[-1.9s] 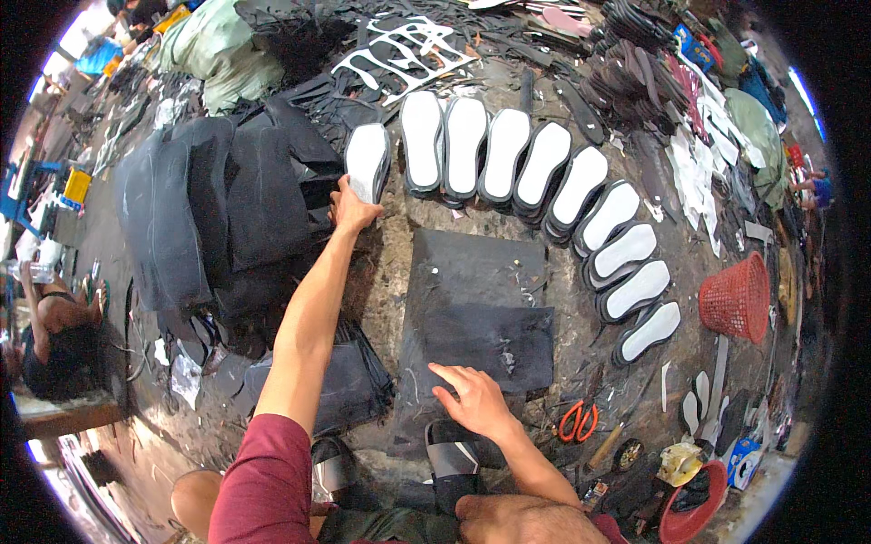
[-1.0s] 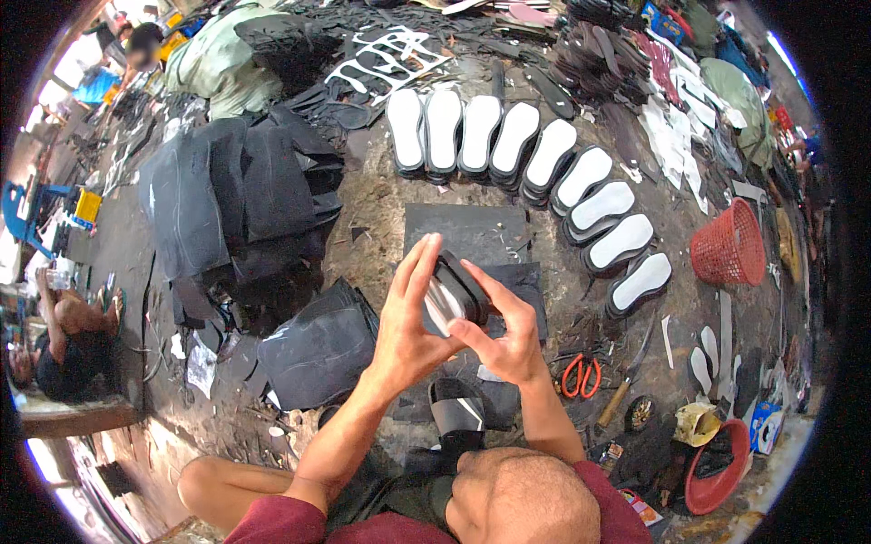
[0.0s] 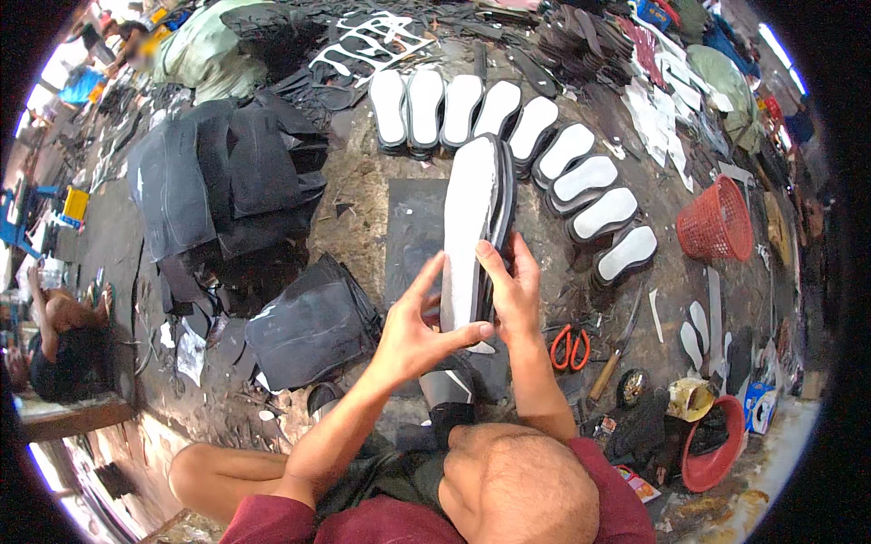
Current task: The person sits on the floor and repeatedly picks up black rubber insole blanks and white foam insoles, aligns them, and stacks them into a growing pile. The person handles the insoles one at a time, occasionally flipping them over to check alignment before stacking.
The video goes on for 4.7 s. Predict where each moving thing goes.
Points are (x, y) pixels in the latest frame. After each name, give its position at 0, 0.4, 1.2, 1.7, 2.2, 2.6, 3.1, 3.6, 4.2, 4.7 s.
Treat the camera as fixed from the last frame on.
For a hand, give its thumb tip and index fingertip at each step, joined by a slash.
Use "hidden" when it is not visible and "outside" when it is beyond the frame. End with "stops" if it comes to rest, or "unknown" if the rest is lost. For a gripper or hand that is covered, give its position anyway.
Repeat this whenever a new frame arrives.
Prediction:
white and black insole: (468, 224) (464, 222) (323, 202) (330, 258) stops
white and black insole: (501, 211) (498, 214) (525, 220) (395, 214) (385, 222) (409, 214) (498, 253) (595, 235) (503, 268) (477, 295)
black rubber sheet: (415, 272) (415, 272) (415, 272) (415, 272) (415, 272) (415, 272) (415, 272) (470, 275) (465, 260) (465, 260)
left hand: (480, 326)/(432, 246) (459, 329)/(445, 257) (295, 265)/(280, 210) (445, 263)/(434, 248) (439, 265)/(427, 257) (449, 268)/(436, 248) (474, 278)/(495, 246) (445, 302)/(447, 288) (441, 280)/(434, 266) (423, 306)/(410, 299)
right hand: (480, 248)/(481, 230) (477, 279)/(486, 240) (528, 245)/(538, 218) (464, 280)/(488, 230) (457, 279)/(473, 269) (461, 252)/(461, 235) (557, 246)/(602, 183) (661, 241)/(669, 234) (566, 251)/(572, 243) (522, 288)/(528, 267)

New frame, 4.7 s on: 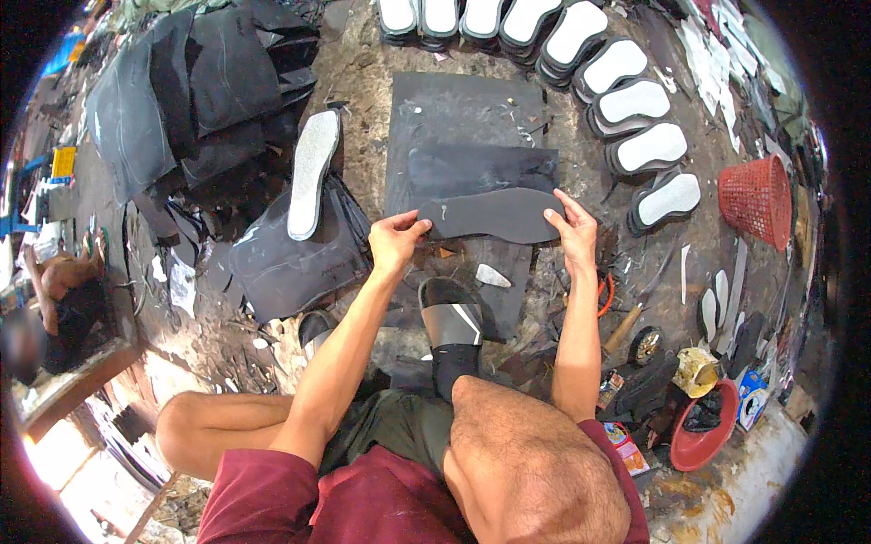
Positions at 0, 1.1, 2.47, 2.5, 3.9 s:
white and black insole: (312, 173) (312, 173) (312, 173) (312, 173) (455, 191)
white and black insole: (493, 215) (488, 216) hidden hidden (454, 145)
black rubber sheet: (483, 174) (483, 174) (491, 115) (484, 108) (459, 165)
left hand: (428, 223)/(414, 213) (429, 223)/(413, 213) (465, 206)/(479, 161) (462, 197)/(474, 153) (399, 192)/(386, 176)
right hand: (546, 213)/(555, 189) (545, 216)/(564, 198) (565, 193)/(627, 148) (560, 213)/(631, 150) (519, 200)/(529, 184)

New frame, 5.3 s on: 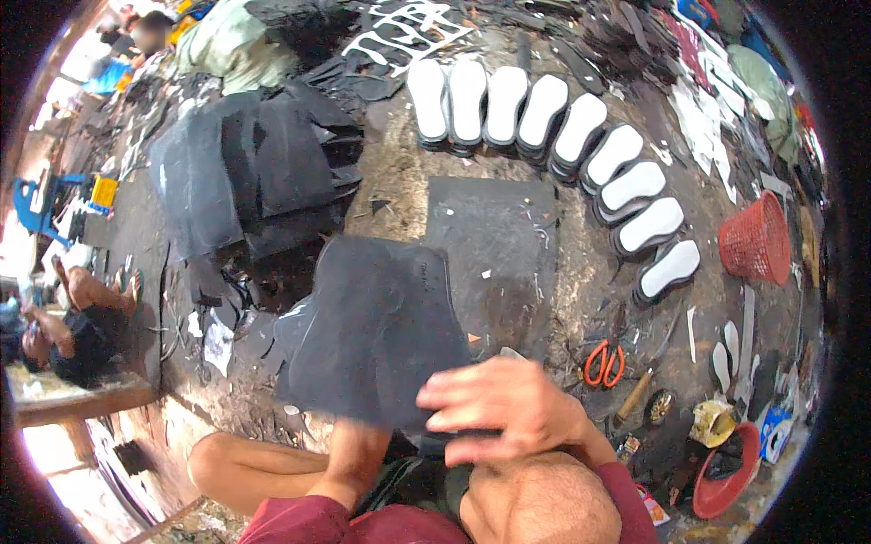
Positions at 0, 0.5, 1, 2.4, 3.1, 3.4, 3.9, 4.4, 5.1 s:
black rubber sheet: (378, 330) (353, 370) (382, 376) (419, 355) (460, 353) (451, 332) (205, 186) stops
black rubber sheet: (333, 339) (333, 339) (333, 339) (333, 339) (333, 339) (333, 339) (333, 339) (328, 339) (492, 334)
left hand: (395, 255)/(409, 250) (389, 236)/(397, 290) (430, 257)/(431, 314) (419, 233)/(437, 234) (420, 311)/(434, 291) (403, 257)/(404, 265) (261, 330)/(259, 334) (279, 342)/(280, 353) (284, 341)/(284, 344)
right hand: (463, 427)/(458, 398) (449, 372)/(451, 355) (450, 377)/(488, 351) (460, 339)/(489, 273) (484, 306)/(471, 299) (482, 268)/(477, 249) (429, 299)/(429, 284) (304, 339)/(278, 328) (554, 318)/(551, 309)

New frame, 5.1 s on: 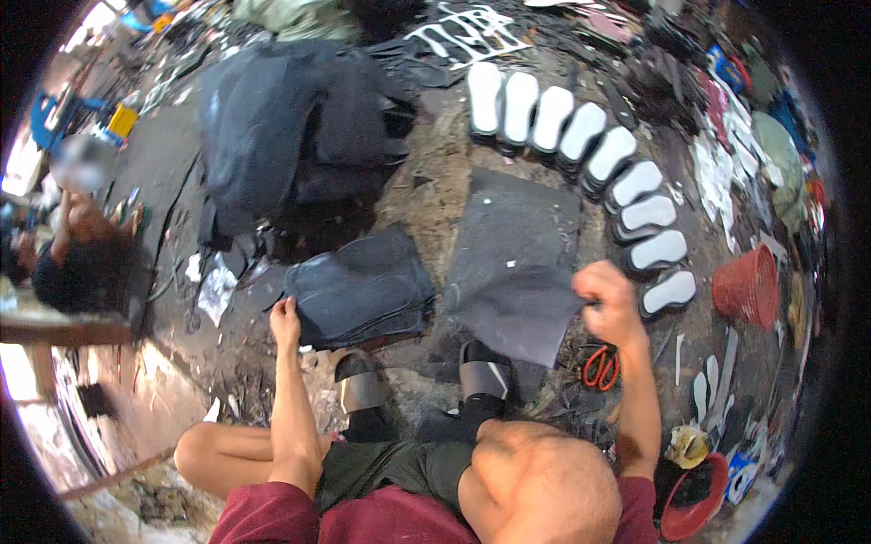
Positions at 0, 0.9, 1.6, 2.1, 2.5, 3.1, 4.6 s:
black rubber sheet: (517, 313) (506, 282) (519, 274) stops
white and black insole: hidden hidden (656, 310) (628, 335) (610, 307) (602, 309) (509, 330)
white and black insole: (668, 292) (668, 292) (671, 319) (646, 347) (630, 328) (622, 325) (609, 373)
pair of white and black insoles: hidden hidden (657, 316) (629, 345) (612, 320) (606, 319) (589, 368)
left hand: (291, 298)/(289, 302) (462, 297)/(451, 275) (544, 306)/(548, 286) (616, 375)/(619, 327) (584, 357)/(599, 305) (567, 359)/(585, 300) (452, 329)/(481, 311)
right hand: (579, 303)/(579, 293) (622, 315)/(637, 308) (638, 338)/(665, 337) (599, 382)/(621, 373) (596, 375)/(618, 355) (576, 361)/(601, 347) (649, 407)/(647, 379)

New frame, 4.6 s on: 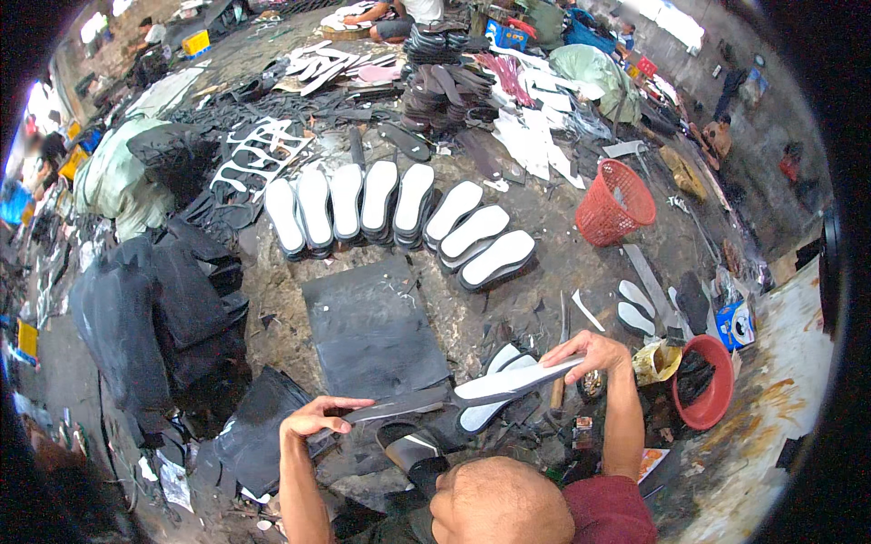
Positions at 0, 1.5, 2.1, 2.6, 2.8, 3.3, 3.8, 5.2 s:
white and black insole: (397, 405) (484, 287) (393, 365) (397, 381) (395, 381) (402, 376) (406, 369) (371, 329)
white and black insole: (514, 381) hidden (556, 326) (556, 326) (556, 326) (556, 326) (556, 326) (556, 316)
left hand: (348, 432)/(366, 404) (364, 356)/(361, 353) (345, 385)/(334, 384) (350, 400)/(337, 397) (349, 399)/(336, 398) (359, 397)/(350, 382) (386, 388)/(383, 368) (417, 406)/(411, 388)
right hand: (570, 383)/(551, 363) (538, 289)/(550, 270) (444, 348)/(448, 332) (444, 364)/(449, 348) (443, 364)/(448, 349) (443, 364)/(447, 348) (461, 348)/(476, 334) (546, 339)/(579, 325)

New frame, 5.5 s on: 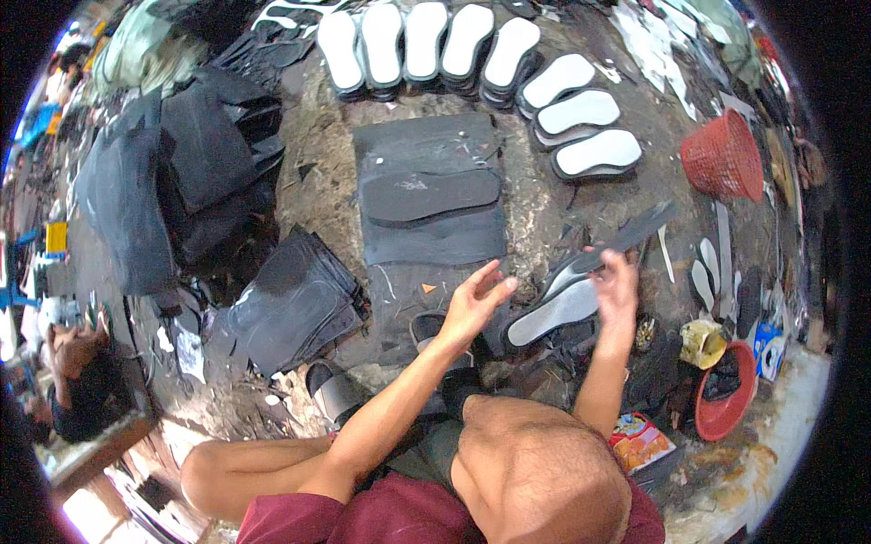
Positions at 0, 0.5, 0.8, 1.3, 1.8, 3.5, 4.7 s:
black rubber sheet: (433, 231) (433, 231) (433, 231) (433, 231) (418, 229) (405, 327) (141, 186)
white and black insole: (430, 194) (430, 194) (430, 194) (430, 194) (412, 206) hidden hidden
white and black insole: (619, 241) (444, 240) (439, 241) (437, 240) (422, 250) hidden hidden
left hand: (507, 285)/(496, 264) (388, 242)/(374, 230) (385, 242)/(372, 231) (384, 241)/(371, 230) (367, 254)/(366, 243) (324, 194)/(349, 164) (217, 330)/(205, 337)
right hand: (600, 257)/(614, 240) (502, 238)/(512, 217) (494, 236)/(504, 216) (492, 236)/(509, 216) (484, 248)/(501, 235) (426, 294)/(436, 253) (392, 258)/(390, 240)

